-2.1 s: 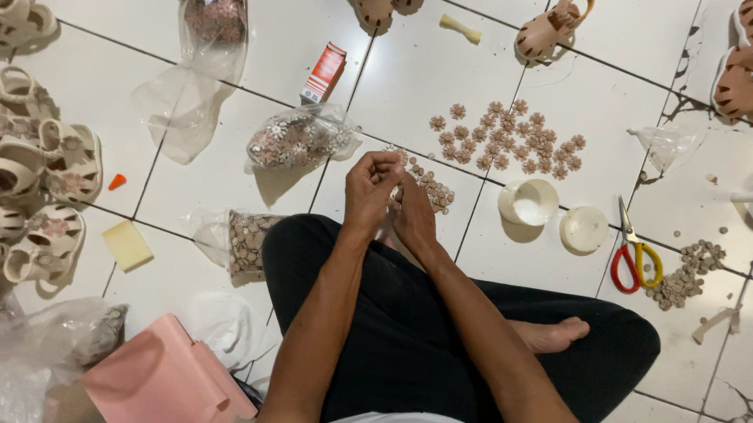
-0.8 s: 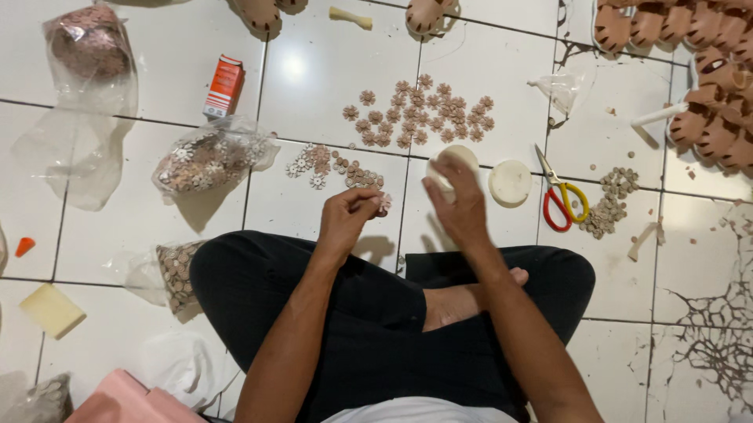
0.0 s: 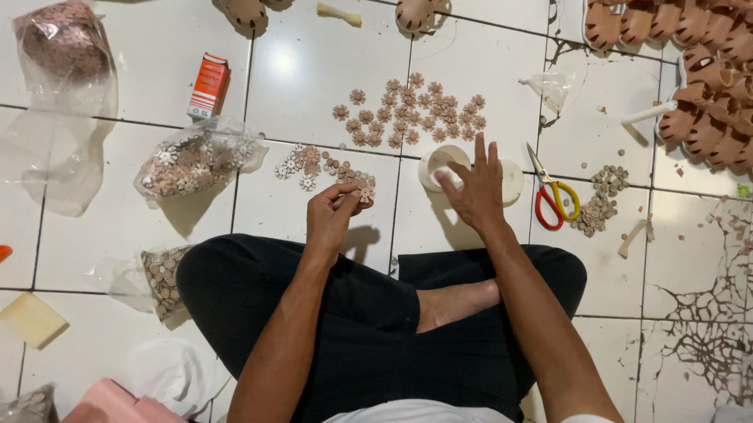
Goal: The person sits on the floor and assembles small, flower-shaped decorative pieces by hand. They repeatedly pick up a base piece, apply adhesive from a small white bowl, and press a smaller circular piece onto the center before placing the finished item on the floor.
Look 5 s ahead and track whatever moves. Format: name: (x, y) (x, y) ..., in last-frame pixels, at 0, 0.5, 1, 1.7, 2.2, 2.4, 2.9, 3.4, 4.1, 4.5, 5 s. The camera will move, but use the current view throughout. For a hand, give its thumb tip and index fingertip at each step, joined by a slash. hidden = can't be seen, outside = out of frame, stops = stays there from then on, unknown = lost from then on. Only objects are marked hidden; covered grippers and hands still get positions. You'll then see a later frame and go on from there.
pink flower-shaped piece: (366, 195) (365, 195) (365, 190) (365, 191) (367, 194) (365, 195) (365, 194) (361, 192) (325, 174) (337, 177) (352, 185)
left hand: (358, 195)/(362, 187) (357, 192)/(363, 185) (356, 193)/(361, 185) (358, 192)/(365, 183) (360, 192)/(365, 187) (359, 193)/(364, 187) (357, 190)/(362, 183) (356, 192)/(364, 186) (316, 176)/(321, 169) (328, 177)/(334, 168) (346, 183)/(353, 176)
right hand: (425, 172)/(441, 161) (422, 170)/(434, 176) (382, 213)/(373, 191) (376, 214)/(362, 190) (399, 197)/(399, 179) (414, 171)/(432, 152) (410, 192)/(417, 189) (378, 214)/(361, 190) (352, 194)/(354, 160) (360, 187)/(369, 161) (364, 189)/(374, 156)

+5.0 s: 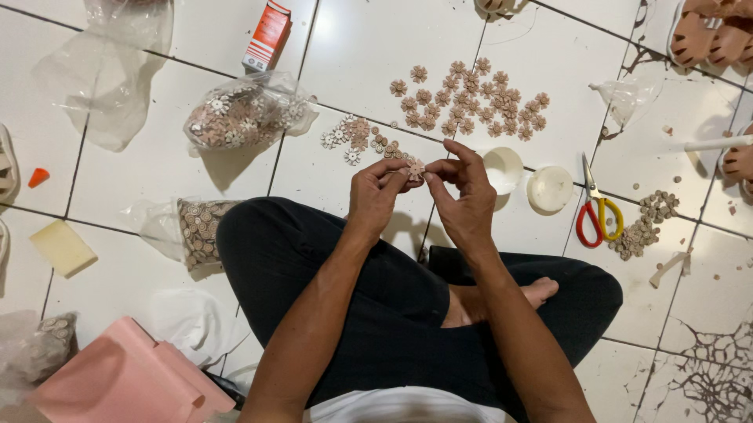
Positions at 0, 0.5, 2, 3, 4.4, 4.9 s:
pink flower-shaped piece: (415, 170) (418, 171) (427, 177) (430, 184) (523, 95) hidden
left hand: (409, 167)/(415, 160) (412, 169)/(418, 162) (421, 171)/(427, 167) (428, 177)/(433, 176) (413, 161)/(414, 159) (336, 145)/(334, 144)
right hand: (428, 176)/(447, 144) (428, 178)/(448, 149) (441, 176)/(454, 154) (439, 178)/(452, 152) (520, 96)/(528, 75) (411, 180)/(411, 155)

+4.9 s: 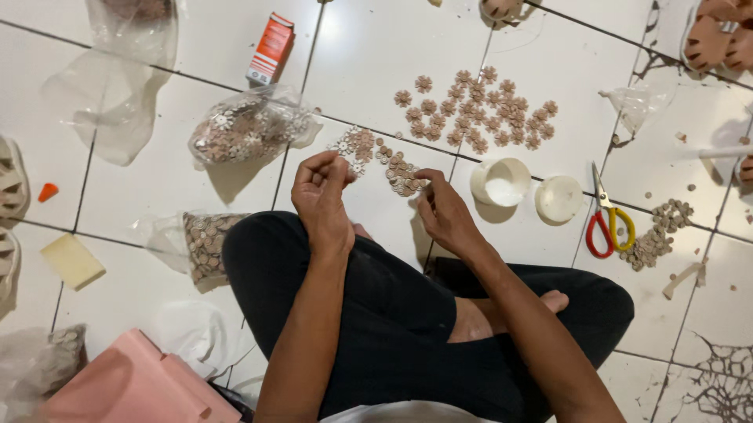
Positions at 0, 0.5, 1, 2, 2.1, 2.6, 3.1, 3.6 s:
pink flower-shaped piece with white back: (358, 168) (345, 159) (411, 186) (408, 180) (408, 180) (408, 180) (412, 180) (415, 183)
left hand: (338, 164)/(337, 162) (323, 147)/(338, 166) (411, 189)/(407, 186) (402, 170)/(410, 171) (402, 170)/(410, 171) (405, 174)/(414, 175) stops
right hand: (416, 196)/(415, 171) (335, 165)/(330, 131) (417, 191)/(429, 164) (494, 194)/(504, 200) (483, 201)/(486, 191) (415, 199)/(414, 182) (417, 201)/(415, 182) (480, 185)/(504, 177)

